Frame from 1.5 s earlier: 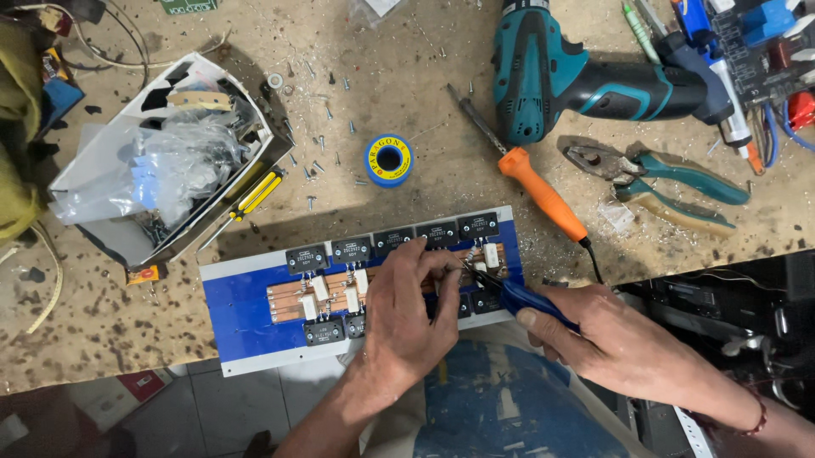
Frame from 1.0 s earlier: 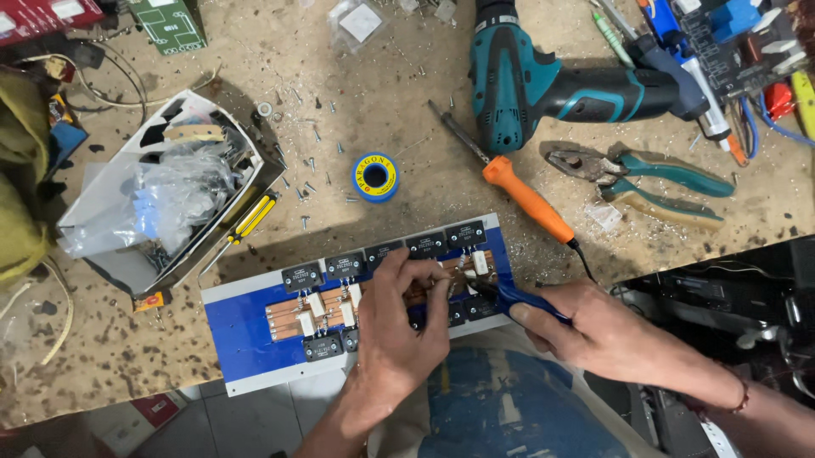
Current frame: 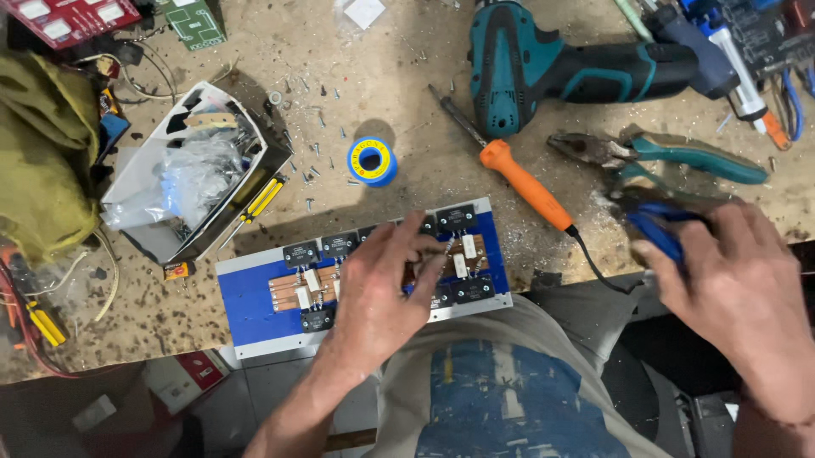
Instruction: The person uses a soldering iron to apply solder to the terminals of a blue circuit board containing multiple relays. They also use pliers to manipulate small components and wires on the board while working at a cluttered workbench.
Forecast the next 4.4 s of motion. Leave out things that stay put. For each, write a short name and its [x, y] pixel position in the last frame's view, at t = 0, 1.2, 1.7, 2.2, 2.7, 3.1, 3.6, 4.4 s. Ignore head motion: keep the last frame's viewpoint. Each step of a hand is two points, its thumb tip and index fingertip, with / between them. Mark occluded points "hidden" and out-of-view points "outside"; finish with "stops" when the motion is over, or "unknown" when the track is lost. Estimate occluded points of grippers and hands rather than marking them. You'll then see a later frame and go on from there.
blue-handled cutting pliers: [652, 221] [629, 211] stops
left hand: [442, 259]/[426, 215] [439, 254]/[409, 207] [441, 253]/[411, 215] [415, 273]/[391, 249] [430, 285]/[413, 256] [433, 292]/[417, 265] [436, 300]/[421, 270] [444, 302]/[428, 274]
right hand: [644, 249]/[692, 242] [455, 239]/[454, 248] [465, 240]/[443, 233] [460, 245]/[424, 250] [453, 236]/[452, 243] [454, 238]/[455, 247] [456, 244]/[451, 250] [463, 238]/[449, 243]

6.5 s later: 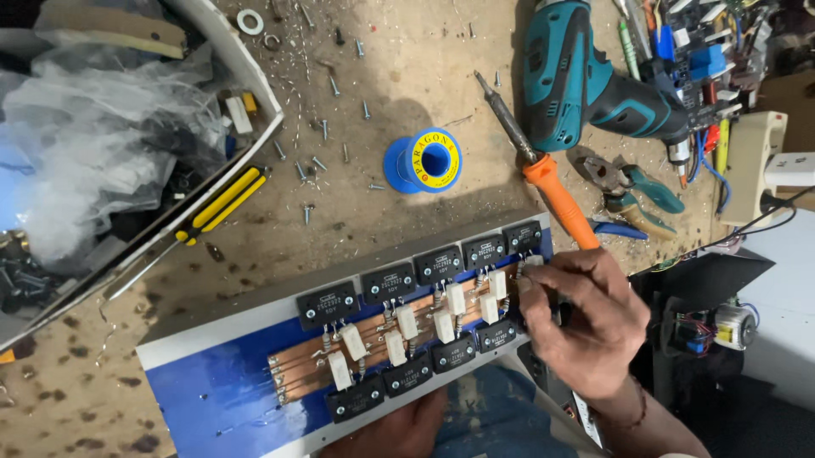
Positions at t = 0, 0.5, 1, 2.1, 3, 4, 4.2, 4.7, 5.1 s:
blue circuit board on aluminium heatsink: [376, 343] [375, 345] [382, 349] [410, 361] stops
orange soldering iron: [544, 177] [544, 177] [544, 177] [544, 177] [544, 177] [668, 370] [660, 332] [673, 341] [641, 374]
blue solder spool with yellow label: [424, 162] [424, 162] [424, 162] [424, 162] [424, 162] [424, 162] [424, 162] [449, 181] [491, 354]
right hand: [525, 277]/[528, 276] [533, 288]/[520, 271] [525, 280]/[521, 278] [585, 284]/[589, 284] [647, 267]/[644, 254] [686, 417]/[697, 369] [677, 383]/[686, 338] [692, 394]/[704, 351] [674, 418]/[679, 375]

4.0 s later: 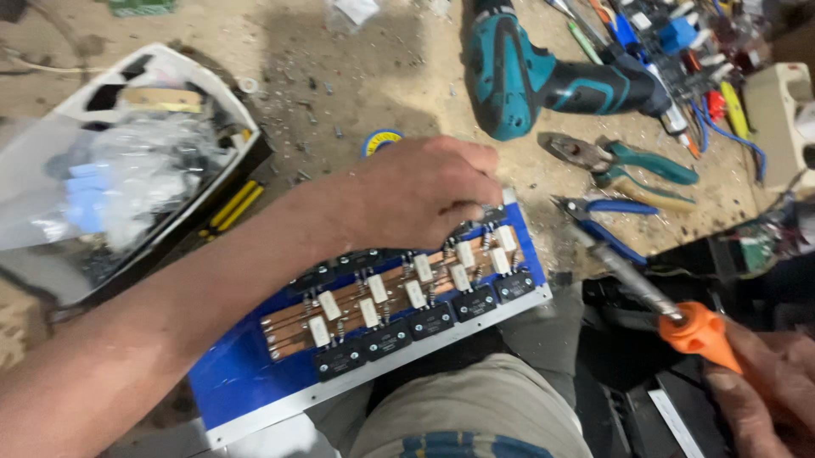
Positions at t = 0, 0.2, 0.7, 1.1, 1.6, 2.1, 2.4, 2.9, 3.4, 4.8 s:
orange soldering iron: [694, 331] [687, 296] [690, 297] [649, 331] [626, 332] [618, 330] [612, 331] [605, 330] [600, 330] [596, 338]
blue solder spool with yellow label: [382, 144] [382, 144] [391, 153] [427, 282] [428, 272] [437, 273] [442, 280] [442, 279] [445, 279] [449, 278]
left hand: [467, 207]/[464, 218] [392, 150]/[401, 153] [410, 169]/[423, 129] [446, 303]/[476, 244] [439, 312]/[452, 229] [450, 304]/[451, 231] [459, 313]/[455, 242] [456, 313]/[454, 236] [459, 312]/[456, 240] [463, 309]/[460, 236]
right hand: [717, 375]/[720, 320] [713, 346]/[713, 294] [719, 348]/[724, 299] [685, 368]/[684, 319] [660, 371]/[659, 318] [649, 366]/[649, 317] [642, 361]/[641, 317] [632, 360]/[633, 316] [630, 367]/[629, 320] [633, 376]/[630, 332]

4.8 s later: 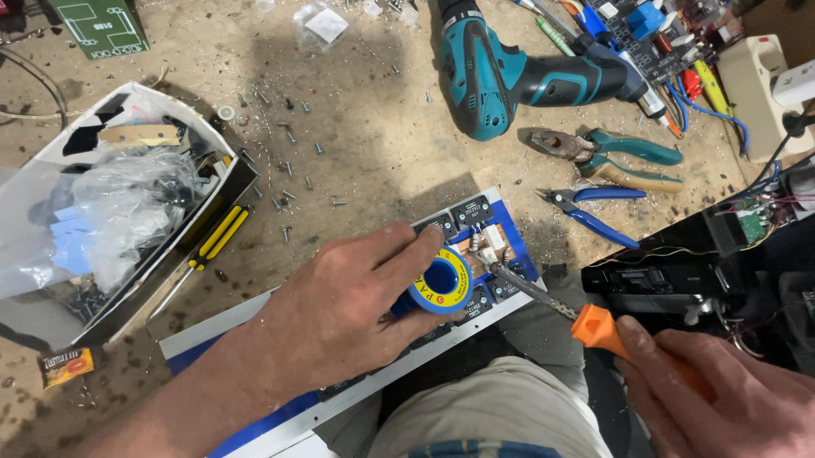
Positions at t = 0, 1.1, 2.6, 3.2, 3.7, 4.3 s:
orange soldering iron: [595, 328] [600, 333] [595, 331] [593, 330] [594, 330] [620, 327]
blue solder spool with yellow label: [438, 282] [443, 283] [456, 284] [456, 280] [460, 273] [432, 242]
left hand: [454, 312]/[442, 240] [457, 315]/[449, 237] [469, 314]/[456, 241] [478, 313]/[462, 240] [480, 307]/[465, 232] [457, 283]/[439, 201]
right hand: [633, 363]/[625, 319] [675, 391]/[624, 333] [678, 360]/[619, 326] [676, 362]/[616, 323] [674, 367]/[621, 328] [666, 349]/[648, 326]

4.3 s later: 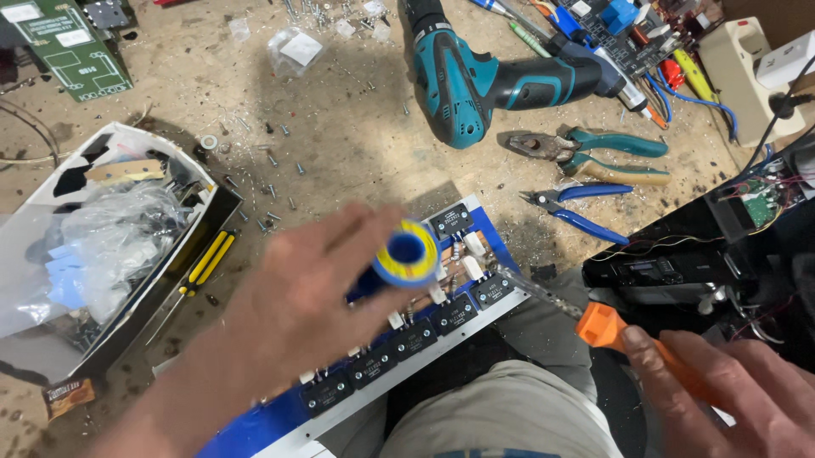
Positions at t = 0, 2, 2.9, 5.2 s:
orange soldering iron: [601, 327] [648, 262] [652, 260] [638, 210]
blue solder spool with yellow label: [402, 256] [317, 211] stops
left hand: [431, 295]/[404, 216] [472, 241]/[469, 191] [456, 245]/[471, 191] outside
right hand: [648, 347]/[627, 324] [659, 294]/[664, 260] [660, 289]/[671, 260] [629, 238]/[645, 260]

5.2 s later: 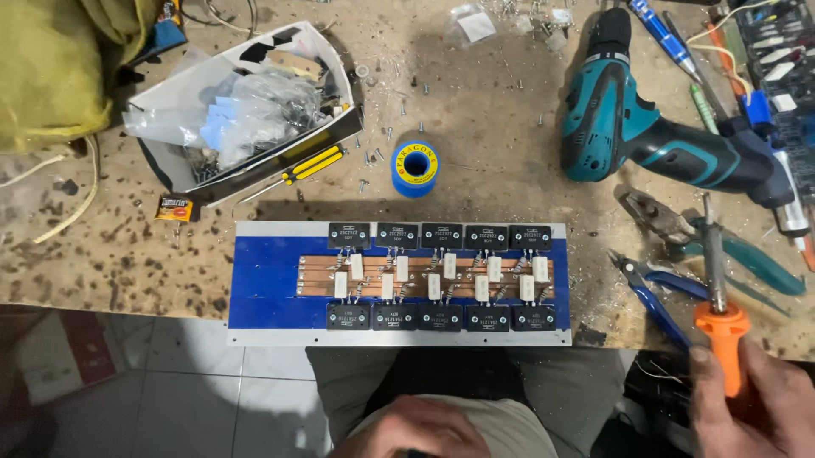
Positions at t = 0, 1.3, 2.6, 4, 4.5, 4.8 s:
blue circuit board on aluminium heatsink: [400, 281] [400, 281] [400, 281] [386, 282] [386, 298] [383, 297]
orange soldering iron: [722, 324] [742, 334] [751, 362] [758, 359] stops
left hand: outside [394, 327]/[393, 297] [524, 354]/[529, 314] [380, 357]/[395, 226] [362, 353]/[370, 256] [376, 345]/[365, 276]
right hand: [695, 346]/[700, 376] [721, 350]/[759, 339] [737, 381]/[771, 379] [733, 373]/[765, 353] [733, 371]/[750, 341] [734, 376]/[761, 344]

